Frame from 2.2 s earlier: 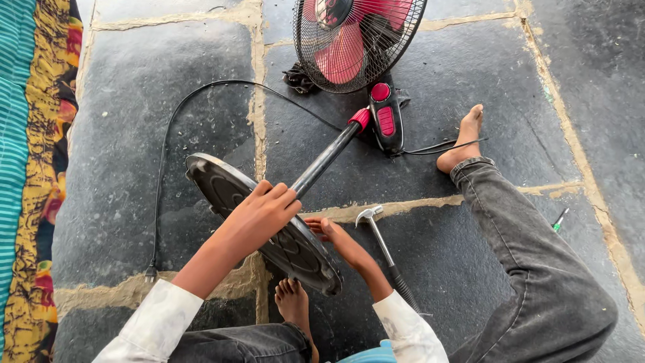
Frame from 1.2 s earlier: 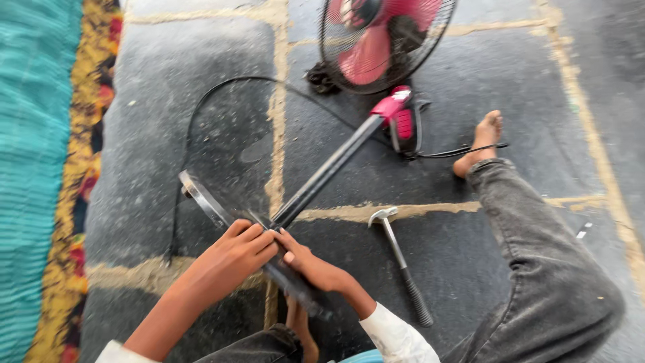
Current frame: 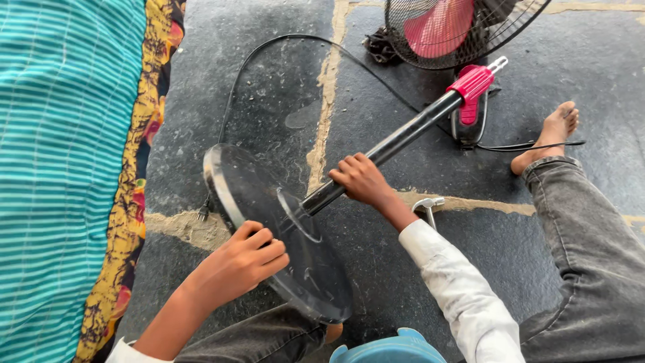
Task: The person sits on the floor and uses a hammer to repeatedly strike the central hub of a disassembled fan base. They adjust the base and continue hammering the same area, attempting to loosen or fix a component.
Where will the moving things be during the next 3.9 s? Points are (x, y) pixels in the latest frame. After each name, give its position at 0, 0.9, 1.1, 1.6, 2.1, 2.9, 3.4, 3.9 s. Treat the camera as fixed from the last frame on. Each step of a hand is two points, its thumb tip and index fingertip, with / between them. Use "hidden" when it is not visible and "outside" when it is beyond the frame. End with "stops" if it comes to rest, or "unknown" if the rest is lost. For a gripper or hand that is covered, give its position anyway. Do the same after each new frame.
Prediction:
black round fan base with pole: (282, 230) (304, 228) (312, 234) (312, 231) (318, 232) (326, 219) (337, 217) (339, 215)
left hand: (269, 268)/(277, 261) (319, 259)/(323, 260) (321, 272)/(323, 264) (318, 265)/(318, 259) (325, 269)/(326, 264) (342, 244)/(346, 231) (369, 217)/(370, 211) (374, 217)/(377, 210)
right hand: (340, 178)/(336, 175) (364, 187)/(356, 183) (366, 189)/(357, 183) (356, 183)/(350, 178) (366, 187)/(360, 183) (362, 181)/(355, 178) (359, 178)/(354, 174) (359, 176)/(355, 174)

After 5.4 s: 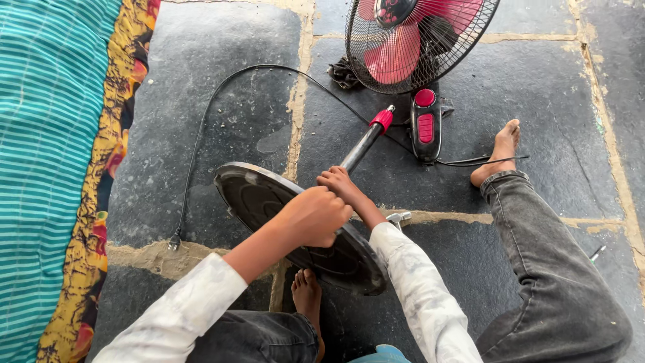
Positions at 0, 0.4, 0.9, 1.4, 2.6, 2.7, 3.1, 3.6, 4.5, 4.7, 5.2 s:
left hand: (323, 225)/(324, 220) (334, 224)/(335, 220) (319, 223)/(320, 218) (329, 219)/(332, 212) (298, 229)/(293, 227) (302, 229)/(299, 229) (303, 223)/(307, 234) (296, 217)/(314, 231) (288, 223)/(302, 229) (293, 215)/(298, 226) (304, 224)/(298, 224)
right hand: (324, 189)/(321, 185) (322, 191)/(322, 184) (322, 188)/(321, 186) (372, 202)/(363, 182) (330, 230)/(343, 215) (330, 229)/(343, 215) (331, 230)/(344, 215) (331, 231)/(342, 217) (335, 227)/(347, 218) stops

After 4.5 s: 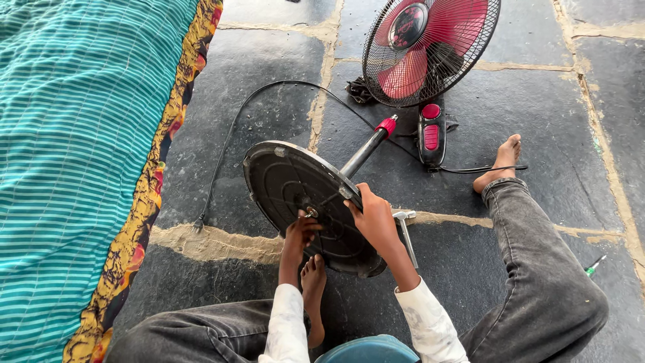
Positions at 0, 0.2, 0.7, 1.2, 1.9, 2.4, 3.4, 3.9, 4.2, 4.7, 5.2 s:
black round fan base with pole: (314, 207) (316, 206) (315, 205) (316, 206) (316, 205) (318, 209) (340, 217) (346, 199) (353, 197) (343, 191) (336, 190)
steel claw hammer with black grip: (408, 245) (408, 245) (408, 245) (408, 245) (408, 245) (408, 245) (426, 236) (467, 241) (395, 256) (369, 230) (403, 232)
left hand: (302, 214)/(314, 222) (306, 209)/(311, 221) (317, 211)/(311, 212) (310, 202)/(317, 217) (318, 207)/(317, 212) (295, 193)/(280, 202) (360, 176)/(343, 160) (374, 157)/(362, 142) (319, 124)/(332, 130) (298, 120)/(300, 124) (302, 123)/(301, 128)
right hand: (345, 201)/(356, 194) (347, 200)/(357, 194) (349, 198)/(358, 190) (347, 199)/(357, 193) (348, 199)/(357, 192) (346, 199)/(357, 191) (419, 251)/(426, 261) (445, 269)/(451, 289) (406, 282)/(417, 293) (372, 257)/(384, 268) (392, 247)/(400, 263)

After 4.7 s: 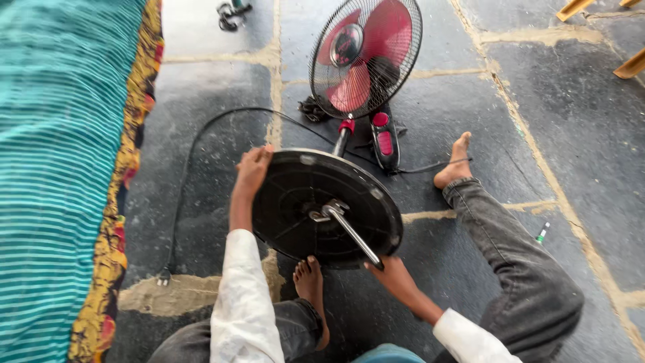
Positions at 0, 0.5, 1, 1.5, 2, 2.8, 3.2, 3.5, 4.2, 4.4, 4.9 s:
black round fan base with pole: (324, 207) (318, 207) (322, 208) (319, 208) (314, 207) (313, 198) (314, 199) stops
steel claw hammer with black grip: (356, 238) (389, 233) (386, 241) (381, 243) (365, 256) (338, 244) (361, 231) (361, 232) (349, 246) (360, 238) (361, 241)
left hand: (271, 146)/(271, 150) (276, 148)/(274, 153) (282, 149)/(279, 155) (274, 149)/(270, 159) (260, 151)/(258, 154) (325, 158)/(317, 148) (313, 150)/(305, 144) (321, 153)/(313, 148) stops
right hand: (363, 263)/(376, 272) (382, 249)/(391, 262) (385, 261)/(395, 270) (387, 269)/(394, 276) (378, 278)/(388, 283) (354, 275)/(360, 276) (371, 259)/(375, 265) (371, 265)/(375, 268) (365, 276)/(372, 280) (370, 274)/(372, 278) (370, 271)/(377, 277)

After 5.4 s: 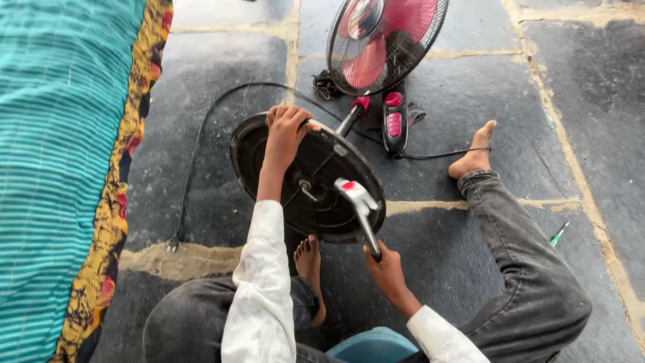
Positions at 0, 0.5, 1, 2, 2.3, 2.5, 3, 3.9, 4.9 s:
black round fan base with pole: (307, 176) (313, 179) (307, 174) (337, 180) (337, 180) (342, 180) (337, 179) (341, 182) (343, 178)
steel claw hammer with black grip: (364, 220) (354, 237) (440, 222) (393, 219) (376, 222) (387, 220) (378, 222) (402, 224) (392, 222)
left hand: (320, 125)/(309, 119) (324, 139)/(319, 121) (372, 205)/(374, 200) (362, 165)/(367, 132) (327, 138)/(312, 124) (331, 134)/(322, 127) (322, 129)/(317, 124) (327, 131)/(321, 124) (330, 130)/(319, 125)
right hand: (368, 249)/(373, 257) (369, 263)/(374, 261) (417, 239)/(412, 246) (392, 247)/(394, 256) (383, 251)/(388, 258) (388, 248)/(391, 253) (388, 256)/(396, 264) (399, 246)/(404, 252) (398, 245)/(405, 249)

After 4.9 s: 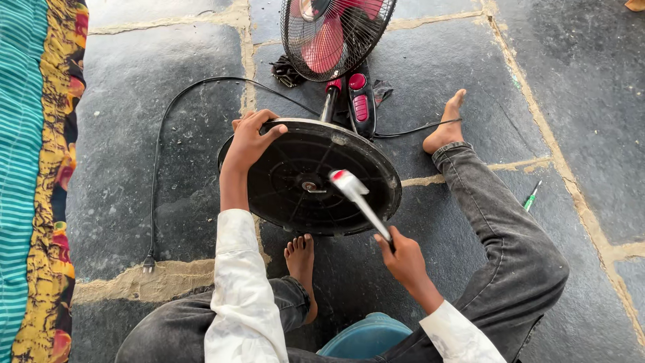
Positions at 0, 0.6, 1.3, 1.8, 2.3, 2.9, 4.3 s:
steel claw hammer with black grip: (369, 212) (349, 224) (388, 198) (375, 220) (374, 223) (373, 231) (370, 215)
left hand: (287, 128)/(275, 124) (277, 126)/(272, 125) (279, 126)/(273, 128) (279, 125)/(276, 129) (282, 125)/(282, 128) (291, 128)/(289, 131) (286, 120)/(283, 124)
right hand: (377, 235)/(386, 237) (363, 245)/(372, 239) (392, 233)/(397, 240) (393, 248)/(399, 251) (387, 248)/(395, 252) (382, 254)/(390, 254) (384, 240)/(388, 246)

